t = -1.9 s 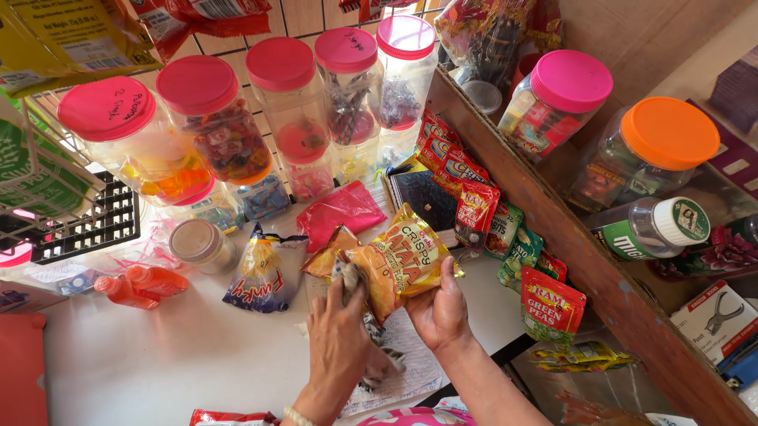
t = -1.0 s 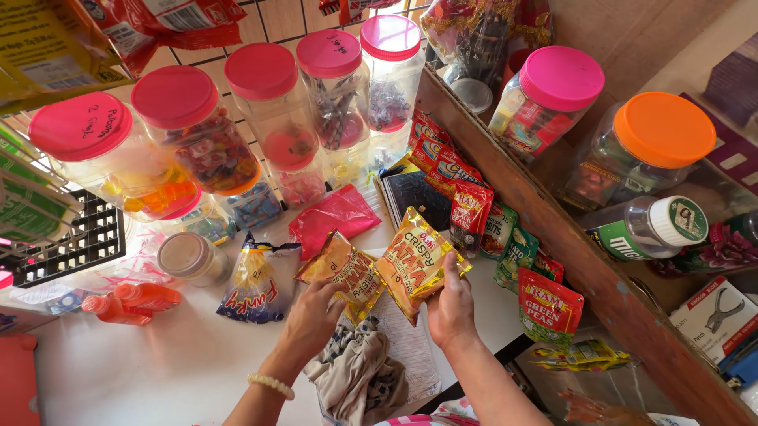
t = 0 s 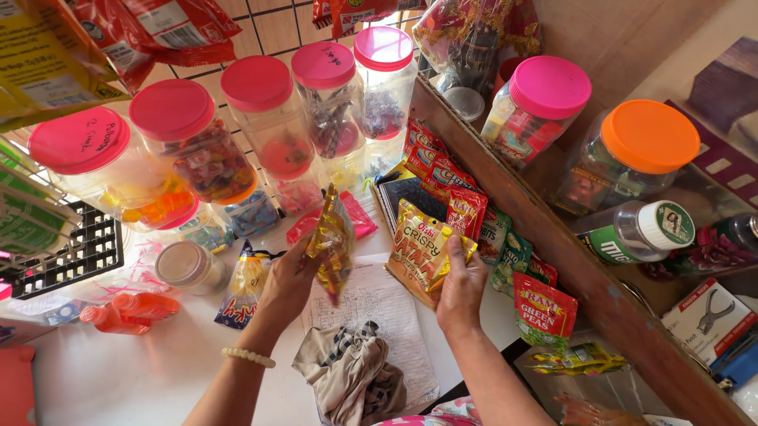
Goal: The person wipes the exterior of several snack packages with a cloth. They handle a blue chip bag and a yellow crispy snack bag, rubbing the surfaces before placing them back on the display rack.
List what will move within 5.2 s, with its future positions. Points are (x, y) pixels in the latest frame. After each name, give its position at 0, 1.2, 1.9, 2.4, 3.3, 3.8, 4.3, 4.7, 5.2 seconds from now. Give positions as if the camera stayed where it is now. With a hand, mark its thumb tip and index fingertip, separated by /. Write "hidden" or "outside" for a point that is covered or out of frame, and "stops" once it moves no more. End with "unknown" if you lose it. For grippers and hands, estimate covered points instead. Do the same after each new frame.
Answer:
beige patterned cloth: (351, 372) hidden (306, 363) (366, 305) (362, 290) (369, 303) (342, 298) (361, 293) (361, 305)
yellow Crispy Patata snack bag: (426, 252) hidden (314, 299) stops
yellow Crispy Patata snack bag: (333, 243) (356, 305) (377, 302) (380, 308) (385, 320) (401, 319) (380, 311) (407, 252) (404, 260)
left hand: (316, 254)/(313, 236) (315, 275)/(313, 260) (319, 383)/(323, 335) (399, 340)/(376, 290) (368, 300)/(359, 269) (386, 325)/(370, 289) (358, 306)/(341, 273) (383, 324)/(360, 284) (365, 318)/(352, 281)
right hand: (457, 238)/(444, 235) (401, 291)/(368, 277) (424, 269)/(397, 264) (398, 291)/(373, 280) (410, 295)/(377, 282) (417, 294)/(377, 281) (411, 295)/(380, 267) (453, 255)/(409, 237) (450, 271)/(421, 243)

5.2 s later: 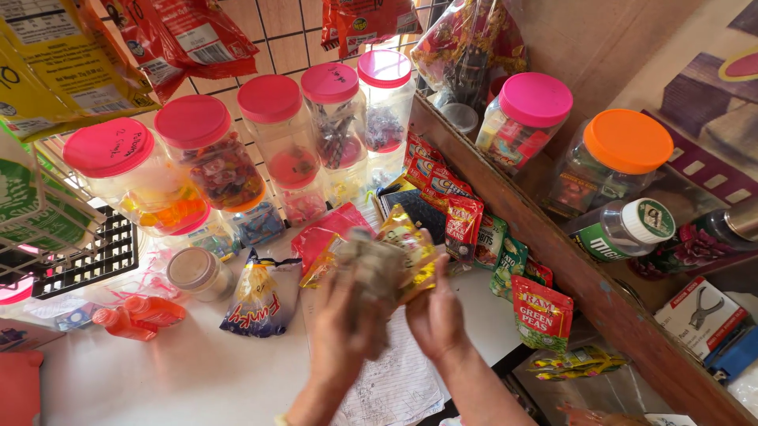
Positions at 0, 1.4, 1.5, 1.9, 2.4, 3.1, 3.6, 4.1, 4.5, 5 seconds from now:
beige patterned cloth: (370, 278) (371, 280) (368, 276) (359, 283) (350, 270) (354, 197) (341, 235) (320, 235) (333, 223) (340, 281)
yellow Crispy Patata snack bag: (406, 252) (389, 290) (387, 293) (389, 300) (392, 309) (365, 285) (362, 277) (360, 268) (362, 277) (381, 242)
left hand: (372, 300)/(360, 266) (387, 300)/(363, 270) (382, 297)/(362, 267) (393, 319)/(376, 281) (375, 289)/(361, 262) (360, 225)/(352, 189) (369, 277)/(359, 236) (336, 263)/(318, 231) (340, 239)/(329, 216) (352, 298)/(332, 276)
right hand: (448, 260)/(422, 237) (392, 278)/(382, 262) (403, 276)/(386, 259) (401, 277)/(375, 266) (393, 280)/(382, 261) (388, 202)/(367, 197) (400, 234)/(369, 213) (392, 238)/(358, 222) (394, 242)/(359, 230) (434, 236)/(397, 221)

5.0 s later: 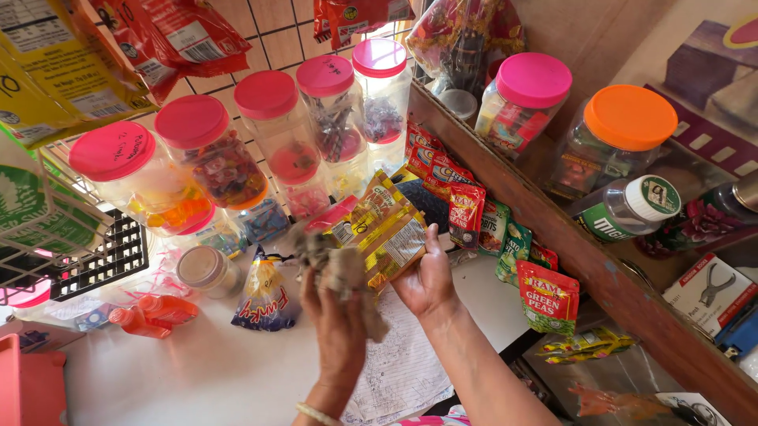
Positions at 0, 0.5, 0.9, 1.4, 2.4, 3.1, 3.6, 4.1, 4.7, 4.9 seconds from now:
beige patterned cloth: (340, 275) (324, 260) (286, 230) (302, 288) (312, 244) (301, 255) (331, 269) (323, 244) (328, 251) (315, 263)
yellow Crispy Patata snack bag: (381, 233) (373, 244) (342, 276) (348, 259) (350, 282) (348, 290) (351, 291) (354, 291) (362, 290) (355, 288)
left hand: (353, 291)/(332, 269) (321, 273)/(308, 249) (288, 234)/(284, 216) (327, 270)/(311, 253) (318, 252)/(305, 233) (304, 260)/(289, 237) (373, 296)/(360, 259) (326, 254)/(316, 226) (332, 261)/(320, 231) (315, 261)/(302, 236)
right hand: (434, 225)/(396, 211) (417, 226)/(389, 207) (383, 239)/(351, 233) (370, 239)/(380, 221) (369, 254)/(347, 251) (388, 245)/(355, 245) (384, 251)/(355, 245) (370, 250)/(345, 249) (382, 242)/(346, 245) (391, 237)/(353, 235)

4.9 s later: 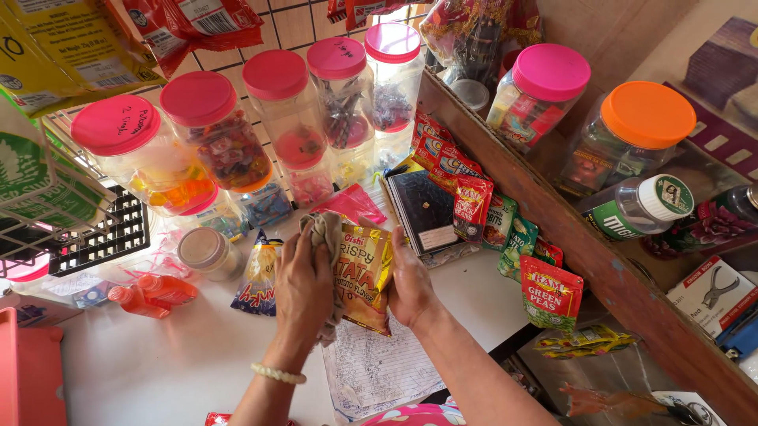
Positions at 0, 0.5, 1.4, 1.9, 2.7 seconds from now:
beige patterned cloth: (323, 248) (348, 271) (294, 271) (344, 256) (319, 328)
yellow Crispy Patata snack bag: (362, 276) (385, 242) (370, 259) (367, 268) (362, 283)
left hand: (323, 246)/(311, 221) (387, 310)/(383, 273) (285, 268)/(275, 247) (377, 268)/(372, 238) (295, 260)/(329, 259)
right hand: (401, 226)/(362, 223) (436, 236)/(392, 225) (436, 230)/(395, 221) (394, 238)/(364, 234) (401, 224)/(364, 226)

